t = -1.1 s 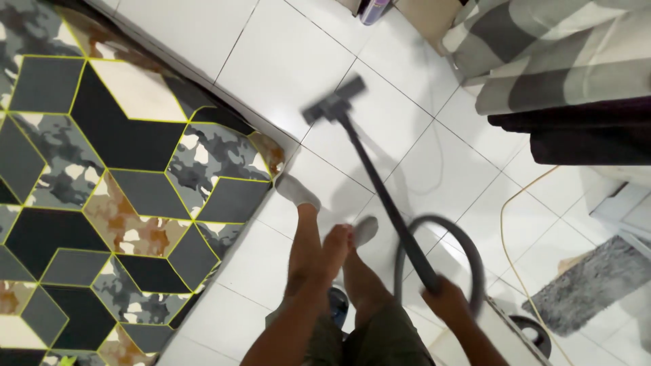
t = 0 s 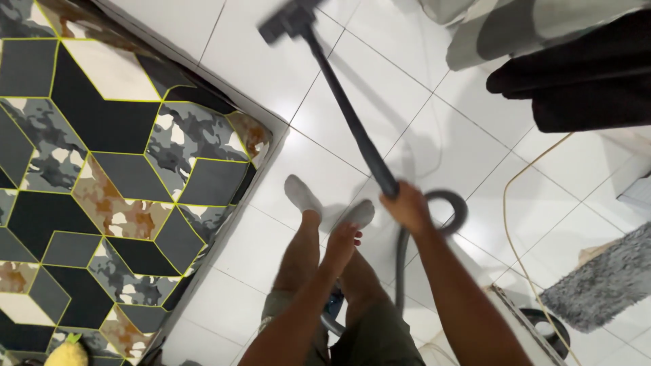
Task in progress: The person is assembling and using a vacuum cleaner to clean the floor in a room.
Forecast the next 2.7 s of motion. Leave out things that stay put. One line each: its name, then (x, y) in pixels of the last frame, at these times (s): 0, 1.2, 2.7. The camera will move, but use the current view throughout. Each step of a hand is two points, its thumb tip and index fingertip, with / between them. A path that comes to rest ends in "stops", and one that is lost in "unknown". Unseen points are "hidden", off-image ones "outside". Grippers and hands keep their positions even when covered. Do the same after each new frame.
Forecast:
black vacuum wand with floor nozzle and hose: (346, 110) (414, 137) (325, 150)
left hand: (353, 227)/(359, 230) (330, 214)/(335, 220) (317, 207)/(331, 211)
right hand: (381, 197)/(392, 193) (424, 238)/(433, 239) (371, 243)/(380, 234)

